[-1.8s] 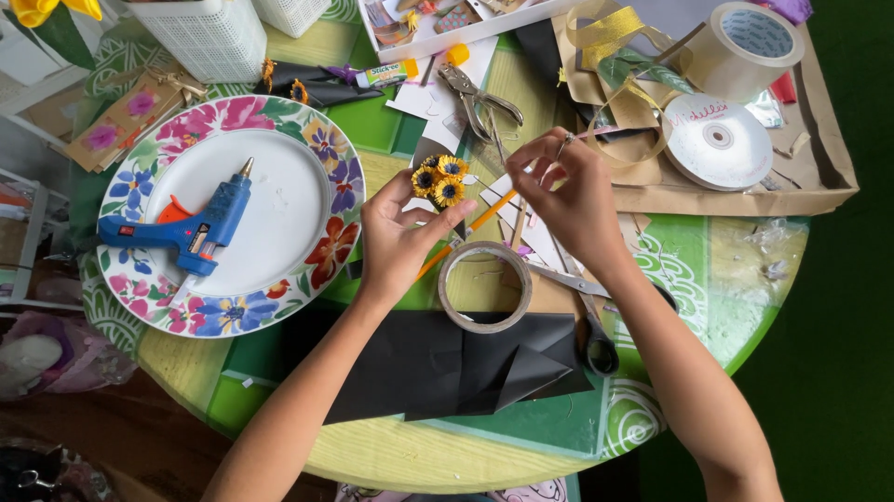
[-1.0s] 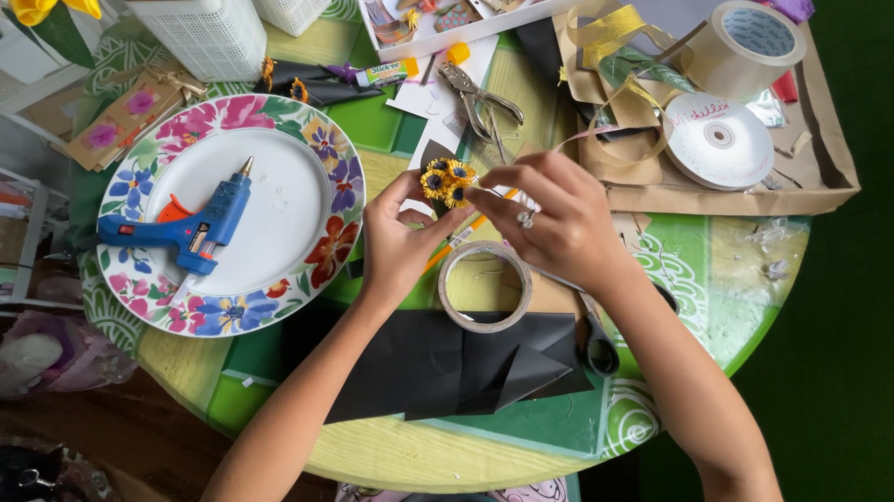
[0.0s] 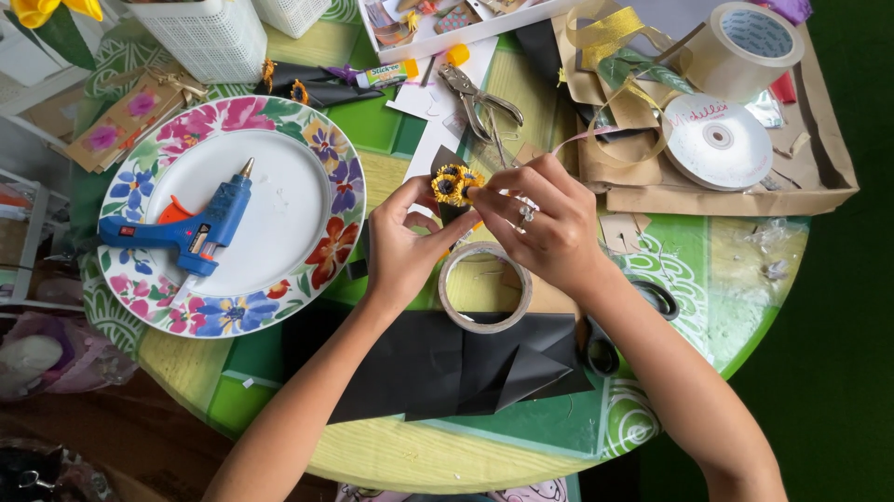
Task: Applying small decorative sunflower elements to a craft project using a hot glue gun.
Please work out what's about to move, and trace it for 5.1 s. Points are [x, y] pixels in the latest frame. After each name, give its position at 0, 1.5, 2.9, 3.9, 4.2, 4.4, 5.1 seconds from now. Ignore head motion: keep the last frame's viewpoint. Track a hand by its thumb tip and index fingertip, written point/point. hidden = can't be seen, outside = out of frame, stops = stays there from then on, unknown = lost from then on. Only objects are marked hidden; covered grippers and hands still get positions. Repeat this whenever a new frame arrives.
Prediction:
left hand: [481, 216]/[454, 185] [448, 205]/[449, 163] [450, 202]/[449, 179] [459, 201]/[452, 171] [465, 213]/[460, 179] [473, 216]/[465, 176] [469, 203]/[457, 160]
right hand: [482, 190]/[480, 202] [496, 213]/[456, 198] [457, 226]/[456, 209] [450, 220]/[462, 206] [452, 224]/[452, 199] [457, 224]/[457, 196] [458, 220]/[460, 196]

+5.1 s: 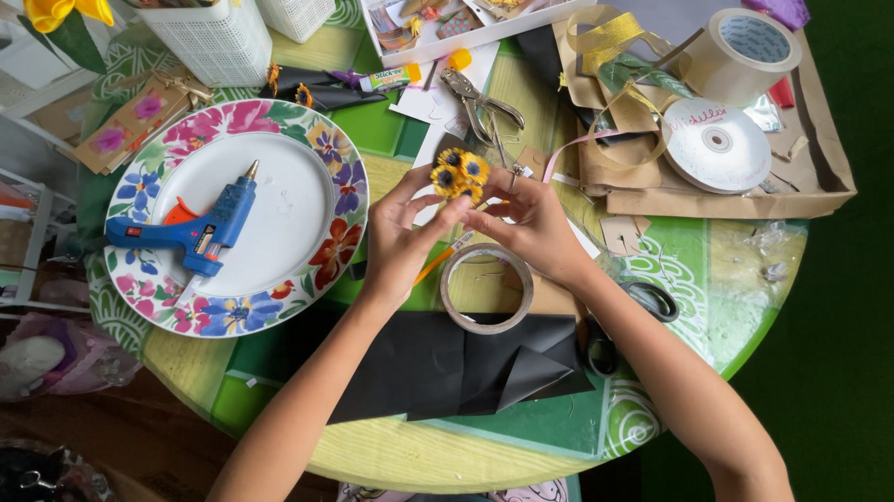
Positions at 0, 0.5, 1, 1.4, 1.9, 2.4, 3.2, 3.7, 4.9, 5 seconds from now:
single small yellow sunflower: hidden hidden [490, 178] [496, 164] [470, 196] [467, 199] [464, 184] [458, 185] [469, 188] [468, 186]
left hand: [469, 202]/[458, 160] [466, 196]/[457, 158] [466, 197]/[450, 167] [473, 197]/[450, 161] [464, 185]/[468, 176] [455, 187]/[461, 176] [469, 198]/[465, 171] [453, 189]/[453, 176] [464, 194]/[471, 179] [464, 194]/[472, 179]
right hand: [458, 219]/[460, 195] [467, 202]/[475, 189] [503, 173]/[502, 179] [507, 160]/[509, 167] [476, 190]/[479, 191] [473, 195]/[476, 192] [479, 189]/[476, 190] [475, 186]/[464, 175] [483, 187]/[477, 191] [480, 184]/[474, 186]

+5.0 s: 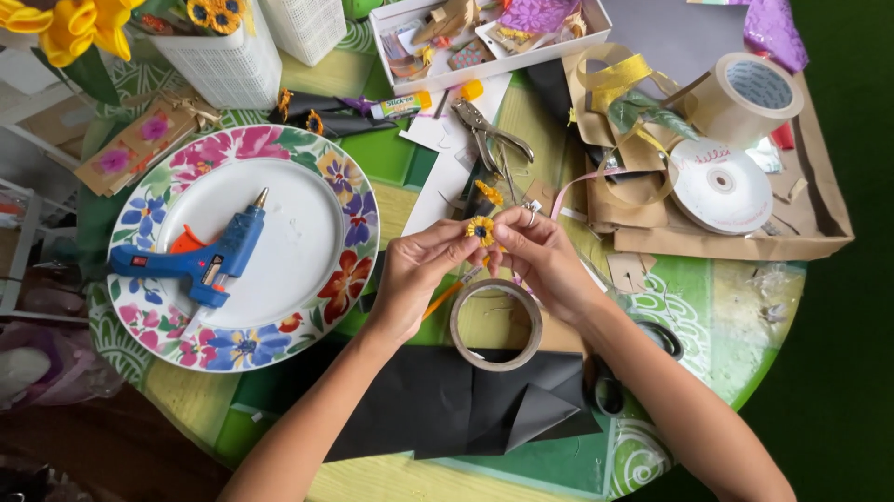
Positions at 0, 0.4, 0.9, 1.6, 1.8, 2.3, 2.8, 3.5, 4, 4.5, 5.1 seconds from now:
left hand: [478, 241]/[485, 225] [472, 243]/[481, 225] [460, 234]/[478, 223] [467, 242]/[479, 229] [471, 241]/[476, 224] [477, 247]/[481, 234] [482, 253]/[487, 232] [466, 241]/[473, 229] [473, 245]/[475, 233] [480, 252]/[480, 233] [473, 250]/[473, 227]
right hand: [491, 227]/[485, 228] [494, 231]/[491, 233] [494, 232]/[491, 233] [492, 234]/[490, 237] [500, 220]/[487, 235] [491, 231]/[487, 239] [491, 226]/[486, 237] [499, 227]/[494, 219] [481, 246]/[482, 229] [481, 256]/[484, 227] [483, 260]/[487, 212]

